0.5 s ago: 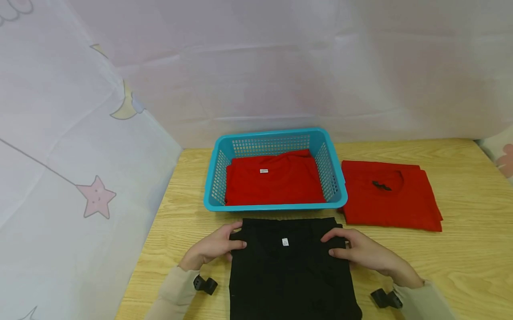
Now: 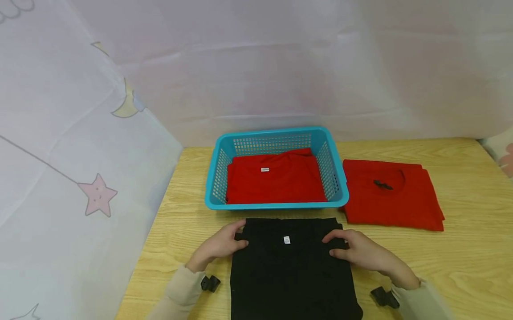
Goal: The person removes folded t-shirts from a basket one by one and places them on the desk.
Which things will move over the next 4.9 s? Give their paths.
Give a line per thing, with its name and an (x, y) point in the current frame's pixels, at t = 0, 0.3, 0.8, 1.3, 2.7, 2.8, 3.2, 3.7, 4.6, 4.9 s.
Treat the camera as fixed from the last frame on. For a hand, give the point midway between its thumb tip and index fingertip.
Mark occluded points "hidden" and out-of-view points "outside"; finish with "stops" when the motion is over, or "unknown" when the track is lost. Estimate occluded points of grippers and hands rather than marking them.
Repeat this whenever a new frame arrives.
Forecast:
left hand: (252, 233) (252, 233) (253, 233) (251, 231) (246, 180) (246, 180) (245, 178) (249, 178) (247, 177) (251, 179)
right hand: (331, 250) (332, 252) (333, 251) (353, 227) (309, 185) (309, 184) (309, 182) (308, 184) (308, 177) (307, 176)

